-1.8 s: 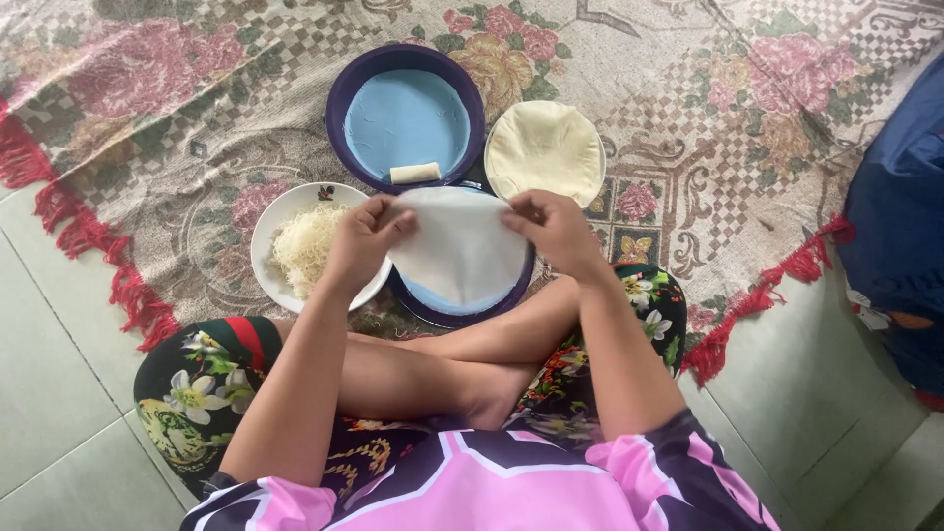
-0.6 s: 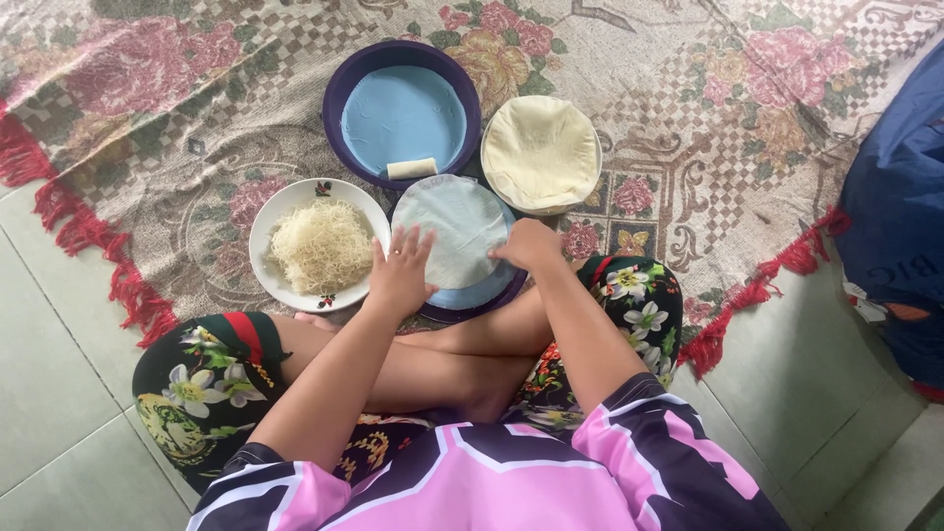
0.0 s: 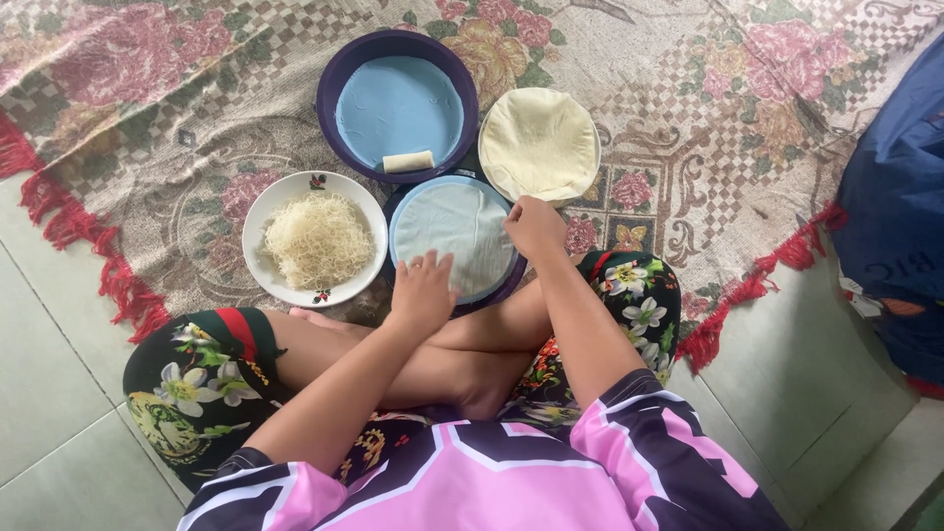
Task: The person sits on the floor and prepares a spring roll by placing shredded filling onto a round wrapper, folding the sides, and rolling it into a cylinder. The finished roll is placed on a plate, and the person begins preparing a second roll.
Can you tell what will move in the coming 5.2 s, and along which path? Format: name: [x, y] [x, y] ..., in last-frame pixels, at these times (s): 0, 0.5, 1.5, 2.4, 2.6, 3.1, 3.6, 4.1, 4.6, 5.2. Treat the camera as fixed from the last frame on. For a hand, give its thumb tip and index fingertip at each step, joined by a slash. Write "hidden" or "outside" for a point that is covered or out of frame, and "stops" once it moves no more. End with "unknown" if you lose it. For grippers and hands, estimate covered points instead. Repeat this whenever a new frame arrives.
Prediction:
clump of pale shredded filling: hidden hidden hidden hidden hidden hidden hidden [323, 236] [326, 227] [299, 199]
left hand: [458, 295]/[448, 257] [443, 283]/[420, 239] [437, 281]/[412, 256] [322, 243]/[320, 227] [334, 265]/[329, 237] [325, 249]/[322, 238] [330, 244]/[333, 242] [330, 248]/[336, 243] [330, 246]/[331, 230] [294, 205]/[295, 195]
right hand: [509, 222]/[512, 224] [507, 217]/[509, 218] [442, 258]/[445, 220] [337, 243]/[331, 224] [349, 254]/[335, 240] [349, 253]/[350, 241] [347, 250]/[352, 241] [326, 240]/[333, 241] [312, 230]/[304, 225] [296, 198]/[289, 191]

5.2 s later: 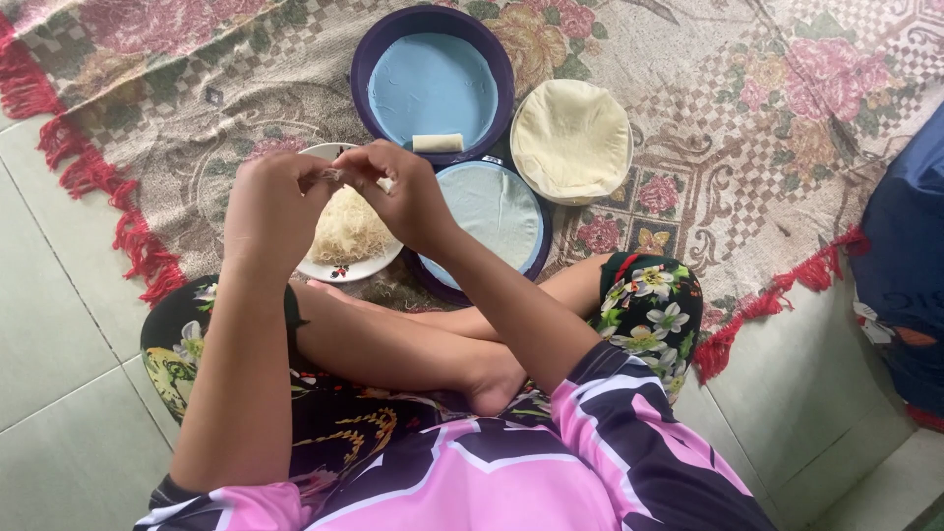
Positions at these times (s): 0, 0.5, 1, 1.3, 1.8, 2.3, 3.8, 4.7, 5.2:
clump of pale shredded filling: [342, 176] [483, 216] [491, 252] [486, 261] [484, 263] [481, 258] [487, 259] [489, 259] [486, 266]
left hand: [334, 181]/[336, 171] [480, 223]/[487, 209] [493, 254]/[489, 249] [482, 261]/[474, 260] [473, 263]/[470, 260] [472, 276]/[471, 243] [496, 258]/[492, 243] [472, 273]/[471, 247] [473, 278]/[474, 262]
right hand: [343, 174]/[336, 166] [491, 212]/[490, 209] [502, 254]/[497, 252] [492, 259]/[494, 258] [493, 258]/[492, 256] [495, 269]/[487, 250] [486, 251]/[483, 242] [500, 268]/[493, 245] [496, 266]/[489, 256]

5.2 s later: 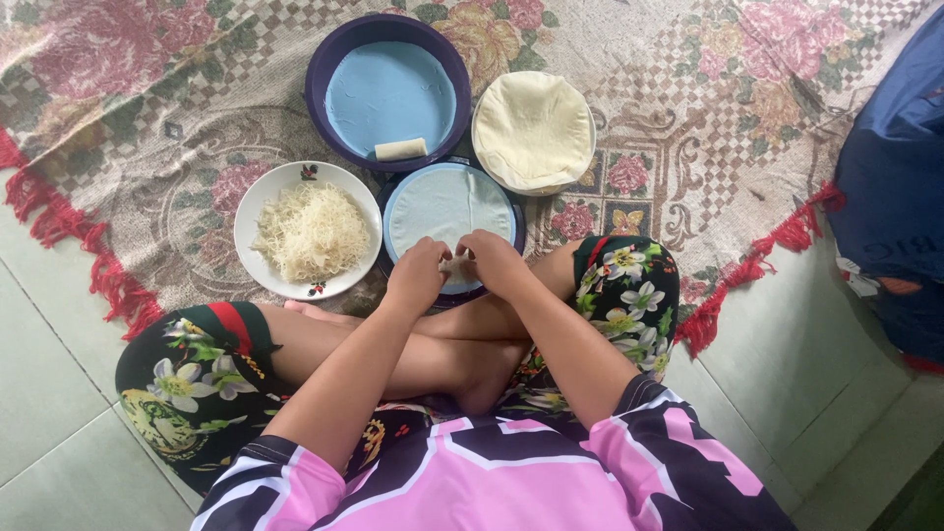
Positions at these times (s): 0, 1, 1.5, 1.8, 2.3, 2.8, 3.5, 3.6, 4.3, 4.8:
left hand: [444, 276]/[443, 260] [443, 276]/[440, 261] [444, 270]/[439, 255] [444, 268]/[443, 261] [441, 275]/[443, 254] [445, 269]/[440, 262] [337, 233]/[333, 218] [316, 244]/[313, 229] [299, 236]/[307, 242] [335, 239]/[333, 230]
right hand: [466, 261]/[458, 252] [472, 263]/[459, 252] [466, 260]/[461, 250] [462, 261]/[456, 262] [470, 268]/[460, 260] [470, 262]/[458, 254] [377, 237]/[380, 238] [350, 242]/[351, 240] [322, 232]/[326, 233] [318, 224]/[313, 229]

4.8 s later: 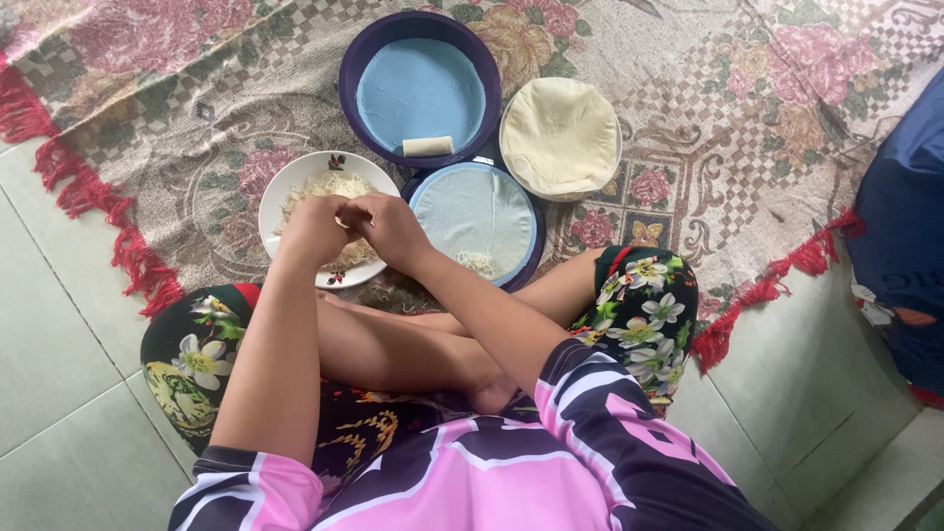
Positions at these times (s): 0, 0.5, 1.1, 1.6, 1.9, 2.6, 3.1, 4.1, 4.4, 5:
pinch of pale shredded filling: [345, 220] [351, 215] [472, 239] [470, 262] [470, 264] hidden hidden hidden hidden hidden
left hand: [361, 233]/[359, 224] [345, 224]/[347, 216] [468, 255]/[473, 239] [463, 267]/[461, 268] [460, 266]/[458, 267] [455, 269]/[460, 261] [457, 270]/[454, 255] [460, 279]/[461, 249] [461, 276]/[463, 261] [461, 278]/[461, 258]
right hand: [348, 217]/[342, 222] [354, 218]/[348, 210] [476, 243]/[474, 238] [476, 262]/[474, 260] [478, 259]/[475, 261] [478, 256]/[480, 249] [475, 269]/[465, 243] [486, 284]/[477, 245] [493, 266]/[482, 260] [493, 269]/[481, 249]

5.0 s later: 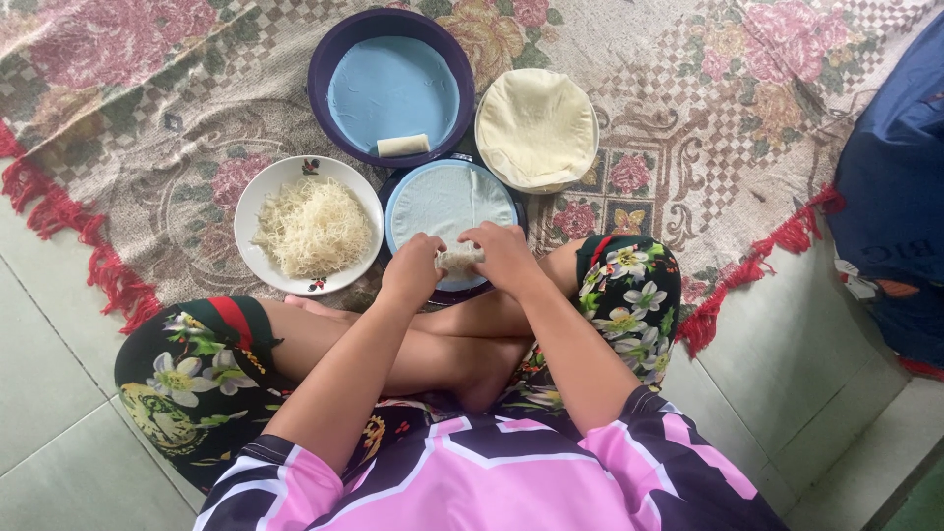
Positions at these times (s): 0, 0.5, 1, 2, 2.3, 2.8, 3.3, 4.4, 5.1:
left hand: [442, 275]/[440, 254] [445, 269]/[445, 261] [448, 275]/[448, 247] [453, 272]/[450, 257] [452, 271]/[449, 258] [439, 279]/[440, 251] [441, 266]/[438, 258] [447, 266]/[446, 258] [451, 254]/[451, 252]
right hand: [472, 263]/[459, 244] [464, 261]/[456, 254] [473, 284]/[461, 247] [474, 261]/[468, 257] [474, 262]/[468, 258] [462, 269]/[454, 245] [464, 264]/[459, 256] [479, 263]/[474, 260] [460, 254]/[457, 244]

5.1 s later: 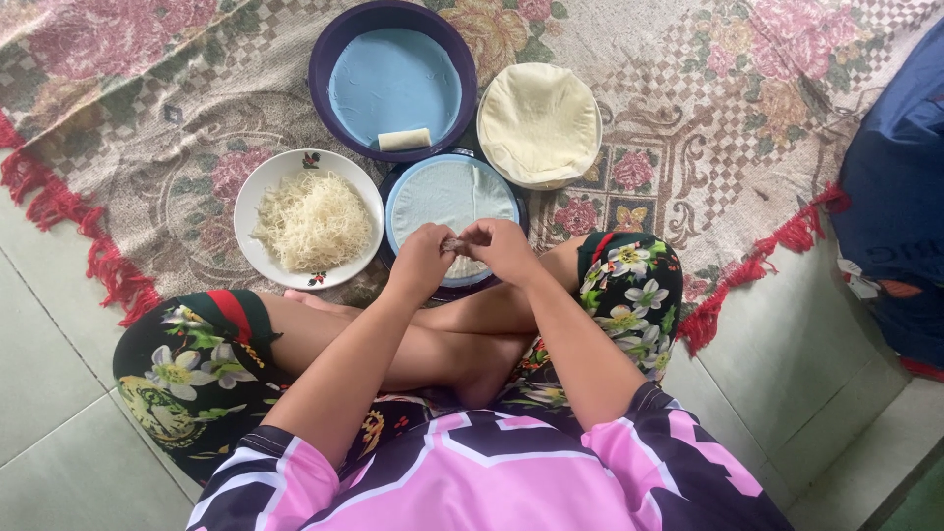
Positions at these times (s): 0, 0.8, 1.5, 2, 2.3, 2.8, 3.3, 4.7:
pinch of pale shredded filling: hidden hidden hidden hidden hidden hidden [336, 228] [333, 191]
left hand: [452, 250]/[452, 247] [446, 270]/[449, 243] [446, 260]/[445, 252] [446, 257]/[444, 244] [378, 235]/[373, 218] [326, 236]/[331, 229] [319, 229]/[327, 229] [332, 196]/[335, 185]
right hand: [460, 250]/[457, 240] [476, 259]/[461, 235] [465, 261]/[459, 249] [465, 263]/[459, 238] [402, 239]/[405, 231] [343, 237]/[339, 232] [343, 230]/[339, 223] [335, 195]/[335, 179]

